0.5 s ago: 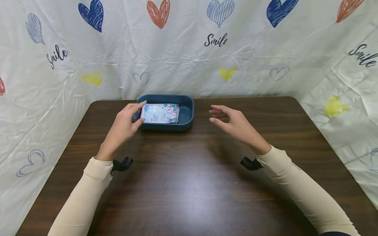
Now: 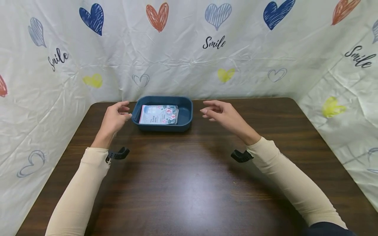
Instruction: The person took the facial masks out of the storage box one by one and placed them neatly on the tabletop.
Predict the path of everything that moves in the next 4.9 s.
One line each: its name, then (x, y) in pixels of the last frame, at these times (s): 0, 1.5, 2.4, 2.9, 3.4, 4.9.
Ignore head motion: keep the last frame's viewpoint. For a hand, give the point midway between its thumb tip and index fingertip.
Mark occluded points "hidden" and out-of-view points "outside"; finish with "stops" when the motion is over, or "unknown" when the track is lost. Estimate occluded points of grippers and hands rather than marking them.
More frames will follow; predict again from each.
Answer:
left hand: (134, 108) (136, 115) stops
right hand: (208, 107) (178, 100) (171, 102) (168, 106) (169, 108) (179, 103)

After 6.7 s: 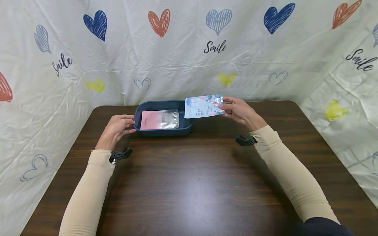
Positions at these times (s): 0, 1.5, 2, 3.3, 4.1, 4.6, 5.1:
blue floral facial mask packet: (204, 106) (213, 116) stops
right hand: (225, 101) (232, 110) (234, 111) (224, 103) (202, 100) (193, 101) (183, 104)

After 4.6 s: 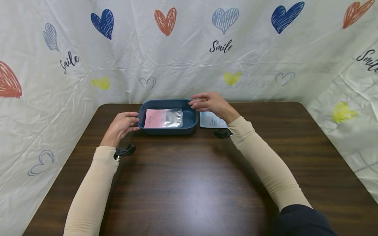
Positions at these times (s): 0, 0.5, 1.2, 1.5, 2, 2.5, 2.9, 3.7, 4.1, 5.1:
pink and silver facial mask packet: (164, 119) (164, 119) (164, 119) (163, 118) (162, 117) (161, 116) (162, 116) (167, 108) (173, 106) (195, 105)
right hand: (197, 100) (188, 103) (178, 108) (177, 108) (183, 103) (178, 113) (178, 111) (187, 104) (194, 103) (217, 104)

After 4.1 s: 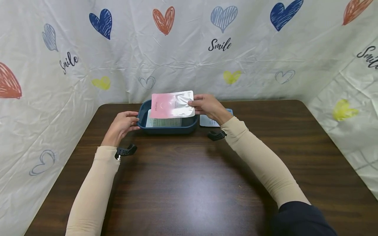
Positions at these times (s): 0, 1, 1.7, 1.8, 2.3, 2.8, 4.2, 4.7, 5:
pink and silver facial mask packet: (172, 105) (194, 104) (209, 106) (211, 106) (221, 108) (232, 109) (257, 116) (256, 120) (258, 120)
right hand: (193, 102) (216, 103) (230, 104) (233, 104) (244, 105) (255, 106) (283, 112) (281, 115) (286, 114)

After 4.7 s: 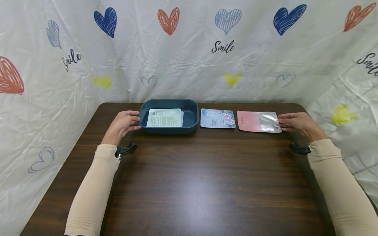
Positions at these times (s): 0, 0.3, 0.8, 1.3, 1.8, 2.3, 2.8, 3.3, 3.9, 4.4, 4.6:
right hand: (281, 118) (287, 117) (281, 110) (257, 105) (239, 101) (225, 100) (211, 99) (200, 100) (188, 102) (183, 104) (180, 105)

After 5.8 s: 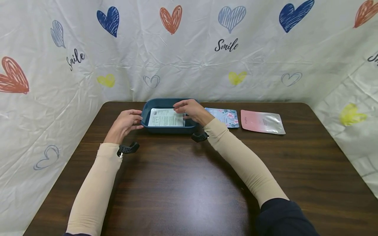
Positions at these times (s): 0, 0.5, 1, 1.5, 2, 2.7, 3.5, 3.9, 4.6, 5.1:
pale green facial mask packet: (166, 117) (166, 117) (163, 116) (164, 115) (165, 112) (176, 109) (198, 110) (206, 112) (218, 118) (224, 126)
right hand: (179, 109) (180, 108) (181, 107) (176, 111) (180, 110) (193, 105) (216, 107) (225, 109) (238, 115) (244, 124)

